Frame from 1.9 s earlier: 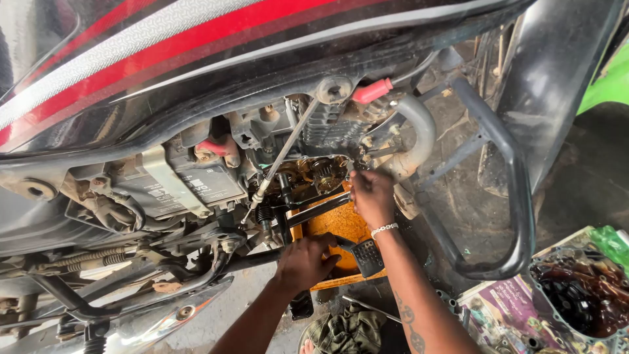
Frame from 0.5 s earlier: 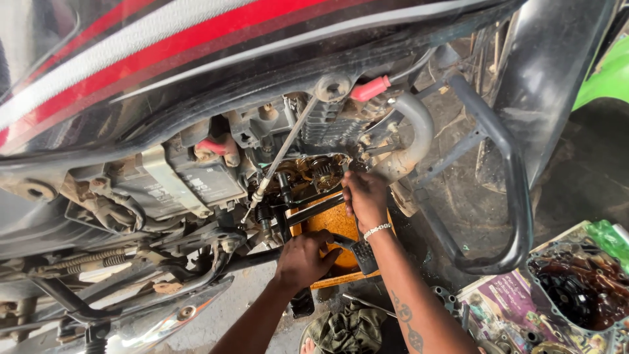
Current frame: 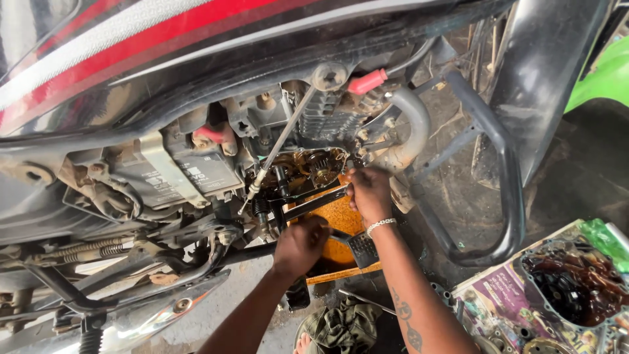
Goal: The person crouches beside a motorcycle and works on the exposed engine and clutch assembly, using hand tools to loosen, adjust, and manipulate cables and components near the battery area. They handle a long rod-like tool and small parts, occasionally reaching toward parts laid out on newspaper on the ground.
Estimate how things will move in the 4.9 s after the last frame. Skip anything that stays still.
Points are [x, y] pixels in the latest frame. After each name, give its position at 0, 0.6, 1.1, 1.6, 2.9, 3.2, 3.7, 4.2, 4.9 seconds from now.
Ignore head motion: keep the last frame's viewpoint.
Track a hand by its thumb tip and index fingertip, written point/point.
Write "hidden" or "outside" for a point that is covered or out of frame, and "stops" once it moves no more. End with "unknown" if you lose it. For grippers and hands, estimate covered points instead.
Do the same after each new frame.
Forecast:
thin metal scraper blade: hidden hidden [378, 183] [380, 176] [373, 171] [374, 172] [372, 172] [386, 178] [390, 178]
left hand: [327, 230]/[328, 226] [318, 214]/[316, 216] [321, 203]/[323, 202] [337, 207]/[327, 194] [349, 172]/[345, 172] [352, 173]/[346, 172] [351, 173]/[343, 172] [343, 169]/[342, 173] [337, 165]/[338, 171]
right hand: [351, 170]/[348, 177] [361, 199]/[355, 192] [359, 178]/[371, 178] [367, 176]/[366, 177] [360, 167]/[359, 164] [362, 168]/[360, 166] [362, 169]/[359, 166] [374, 176]/[374, 174] [380, 178]/[381, 174]

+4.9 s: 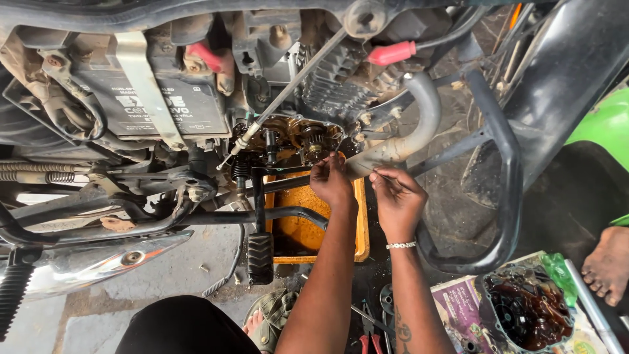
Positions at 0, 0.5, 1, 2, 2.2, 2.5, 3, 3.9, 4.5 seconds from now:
thin metal scraper blade: [385, 177] [379, 181] [373, 178] [387, 180] [383, 178] [370, 170] [361, 162] [348, 166] [354, 182]
left hand: [332, 153]/[332, 160] [332, 156]/[331, 162] [333, 156]/[335, 163] [345, 201]/[346, 205] [376, 247]/[367, 242] [390, 289]/[385, 275] [346, 208]/[341, 199] [367, 214]/[333, 175] [342, 190]/[333, 173]
right hand: [376, 175]/[378, 172] [369, 180]/[370, 173] [369, 180]/[370, 175] [371, 177]/[374, 171] [368, 178]/[370, 169] [355, 166]/[354, 159] [351, 159]/[349, 153] [345, 166]/[339, 158] [349, 184]/[348, 176]

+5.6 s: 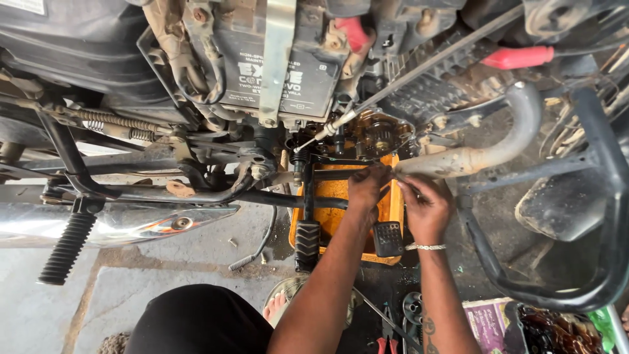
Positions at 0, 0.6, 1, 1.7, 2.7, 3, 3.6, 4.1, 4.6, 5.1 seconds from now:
thin metal scraper blade: [407, 186] [388, 176] stops
left hand: [384, 167]/[386, 168] [378, 173]/[381, 172] [377, 177]/[375, 166] [381, 178]/[370, 166] [384, 182]/[377, 167] [383, 184]/[380, 171] [383, 185]/[377, 169] [385, 180]/[367, 161] [388, 183]/[370, 162] [384, 187]/[378, 165]
right hand: [401, 183]/[408, 175] [392, 190]/[388, 175] [395, 182]/[392, 177] [392, 181]/[387, 180] [395, 183]/[390, 178] [395, 183]/[388, 175] [393, 183]/[389, 176] stops

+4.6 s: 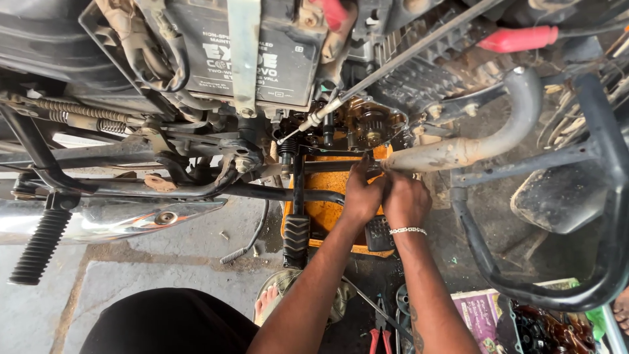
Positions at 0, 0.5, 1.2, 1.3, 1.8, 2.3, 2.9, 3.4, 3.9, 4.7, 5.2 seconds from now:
thin metal scraper blade: [382, 166] [381, 166] [381, 169] [381, 168] [380, 161] [375, 165] [372, 164] [370, 163] [368, 161] hidden hidden
left hand: [382, 177]/[364, 155] [378, 182]/[371, 158] [378, 180]/[372, 157] [381, 185]/[371, 155] [380, 181]/[375, 161] [377, 184]/[364, 156] [374, 173]/[367, 162] [358, 163]/[360, 158] [365, 163]/[366, 162] [375, 166]/[376, 161] [378, 163]/[381, 159]
right hand: [391, 182]/[386, 170] [394, 177]/[388, 170] [393, 165]/[390, 165] [398, 164]/[397, 167] [393, 169]/[394, 167] [386, 174]/[384, 169] [381, 175]/[379, 167] [363, 177]/[365, 172] [364, 169]/[366, 174] [369, 171]/[376, 169] [373, 164]/[373, 162]

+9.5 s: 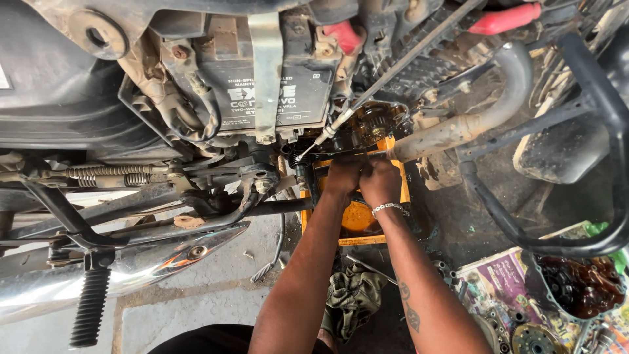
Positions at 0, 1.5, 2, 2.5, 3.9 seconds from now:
thin metal scraper blade: hidden hidden [376, 166] [357, 172] hidden
left hand: [364, 162]/[366, 158] [356, 164]/[353, 163] [355, 163]/[356, 156] [351, 164]/[354, 153] [360, 187]/[345, 153]
right hand: [368, 164]/[365, 164] [370, 170]/[374, 168] [366, 169]/[364, 174] [359, 165]/[359, 170] [356, 150]/[358, 151]

